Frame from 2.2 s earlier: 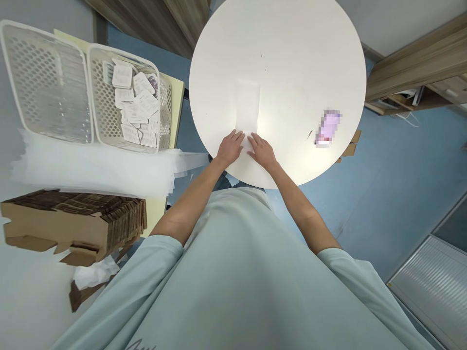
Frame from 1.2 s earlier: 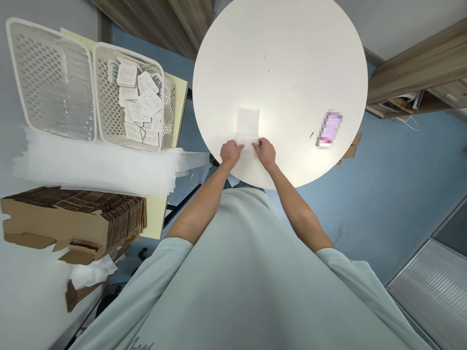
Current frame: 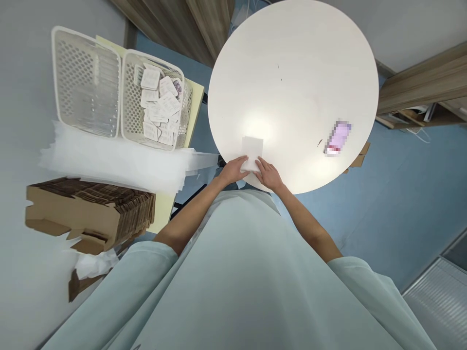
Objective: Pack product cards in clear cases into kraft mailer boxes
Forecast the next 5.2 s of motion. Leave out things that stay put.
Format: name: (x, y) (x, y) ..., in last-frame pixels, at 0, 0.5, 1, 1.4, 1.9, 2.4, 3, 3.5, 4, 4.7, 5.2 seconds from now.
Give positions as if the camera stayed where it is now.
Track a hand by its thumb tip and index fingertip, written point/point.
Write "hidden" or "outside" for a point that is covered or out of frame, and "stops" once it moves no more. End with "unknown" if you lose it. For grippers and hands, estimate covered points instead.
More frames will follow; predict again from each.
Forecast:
white foam wrap packet: (252, 154) (253, 147) (248, 146) (253, 156) (232, 140) stops
kraft mailer box: (73, 216) (73, 216) (73, 216) (73, 216) (73, 216) (73, 216) (73, 216) (73, 216) (73, 216) (81, 217) (59, 228)
left hand: (249, 171)/(250, 158) (250, 153)/(245, 155) (251, 151)/(237, 149) (249, 154)/(245, 157) (226, 145)/(225, 141) (218, 147)/(219, 142) (206, 185)/(207, 180) (160, 205)/(164, 198) (119, 227)/(121, 221) (118, 228)/(124, 220) (75, 251)/(79, 236)
right hand: (254, 171)/(255, 161) (258, 148)/(261, 148) (257, 147)/(252, 137) (256, 161)/(259, 159) (235, 147)/(239, 147) (233, 150)/(239, 151) (234, 170)/(236, 171) (201, 192)/(204, 187) (155, 220)/(157, 212) (142, 222)/(139, 212) (145, 225)/(136, 213)

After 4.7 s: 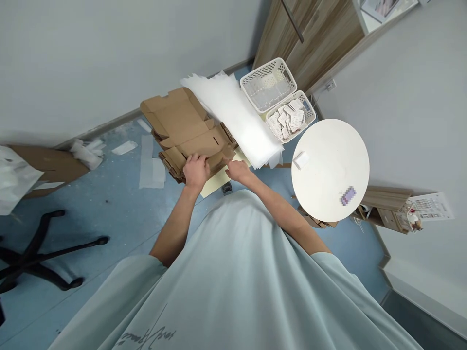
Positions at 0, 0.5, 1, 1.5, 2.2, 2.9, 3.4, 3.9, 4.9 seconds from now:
kraft mailer box: (187, 134) (193, 131) (270, 109) (346, 161) (317, 182) (309, 182) stops
left hand: (206, 162)/(211, 159) (199, 154)/(205, 146) (262, 148)/(267, 141) (322, 175)/(333, 176) (300, 188)/(303, 189) (293, 190)/(295, 187) (291, 187)/(295, 186) unknown
right hand: (228, 170)/(223, 162) (228, 174)/(223, 161) (321, 141)/(307, 143) (365, 183)/(354, 188) (327, 197)/(321, 202) (315, 183)/(320, 179) (302, 193)/(317, 184) stops

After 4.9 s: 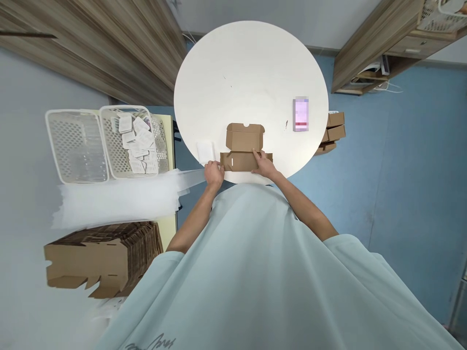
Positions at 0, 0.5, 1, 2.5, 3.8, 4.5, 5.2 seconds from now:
white foam wrap packet: (206, 151) (206, 151) (206, 151) (206, 151) (217, 158) (245, 158) (246, 159)
left hand: (222, 166)/(221, 164) (234, 167)/(232, 164) (231, 167)/(232, 170) (234, 166)/(233, 170) (216, 162)/(206, 163) (240, 162)/(238, 161) (237, 157)/(236, 153)
right hand: (252, 173)/(251, 148) (253, 173)/(251, 148) (253, 170)/(252, 148) (259, 158)/(260, 161) (246, 158)/(249, 160) (250, 159)/(253, 164) (253, 155)/(254, 158)

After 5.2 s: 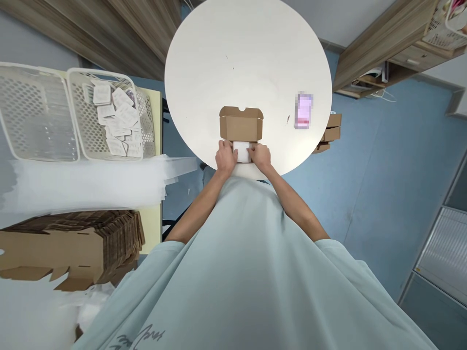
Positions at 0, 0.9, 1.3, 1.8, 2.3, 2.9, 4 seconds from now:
kraft mailer box: (242, 142) (241, 136) (241, 142) (242, 146) (243, 150) (245, 153) (248, 153)
left hand: (234, 149)/(232, 145) (228, 128)/(217, 109) (233, 140)/(221, 123) (229, 160)/(223, 144) (227, 164)/(230, 156) (229, 166)/(232, 159) (232, 154)/(232, 154)
right hand: (250, 148)/(251, 152) (251, 119)/(261, 110) (256, 138)/(260, 128) (258, 160)/(256, 148) (258, 166)/(254, 161) (261, 166)/(259, 161) (262, 150)/(260, 146)

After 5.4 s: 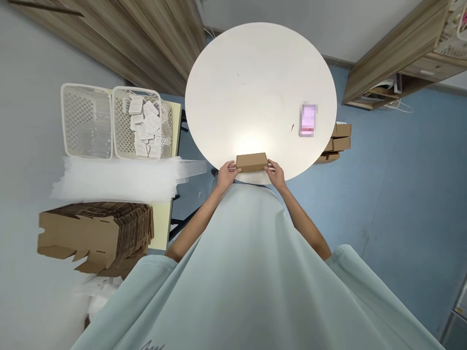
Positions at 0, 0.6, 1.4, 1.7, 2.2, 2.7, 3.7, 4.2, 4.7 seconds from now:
kraft mailer box: (252, 162) (254, 170) (302, 212) (332, 206) (381, 192) (386, 165) (360, 124) (340, 127) (341, 126)
left hand: (240, 169)/(236, 163) (246, 177)/(241, 172) (289, 219)/(281, 210) (323, 214)/(308, 204) (379, 201)/(353, 192) (380, 170)/(361, 165) (351, 131)/(350, 131) (332, 131)/(333, 132) (314, 121)/(312, 120)
right hand: (262, 164)/(264, 159) (268, 175)/(266, 169) (318, 225)/(312, 211) (348, 217)/(337, 205) (399, 202)/(381, 194) (402, 174)/(390, 173) (369, 128)/(364, 131) (349, 132)/(344, 134) (350, 116)/(347, 118)

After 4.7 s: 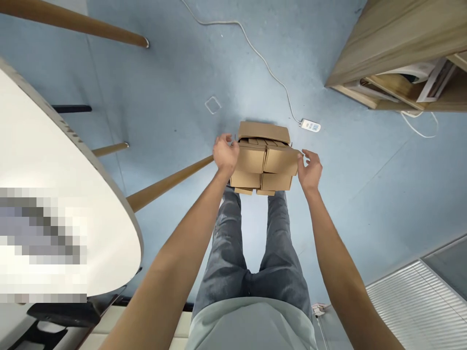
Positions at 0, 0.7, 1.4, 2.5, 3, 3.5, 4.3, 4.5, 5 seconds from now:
small clear plastic case: (213, 105) (212, 104) (216, 109) outside outside outside outside hidden hidden
left hand: (234, 143)/(233, 137) (221, 113)/(210, 103) (226, 114)/(212, 106) unknown
right hand: (298, 154)/(299, 150) (255, 105)/(254, 105) (257, 109)/(258, 104) unknown

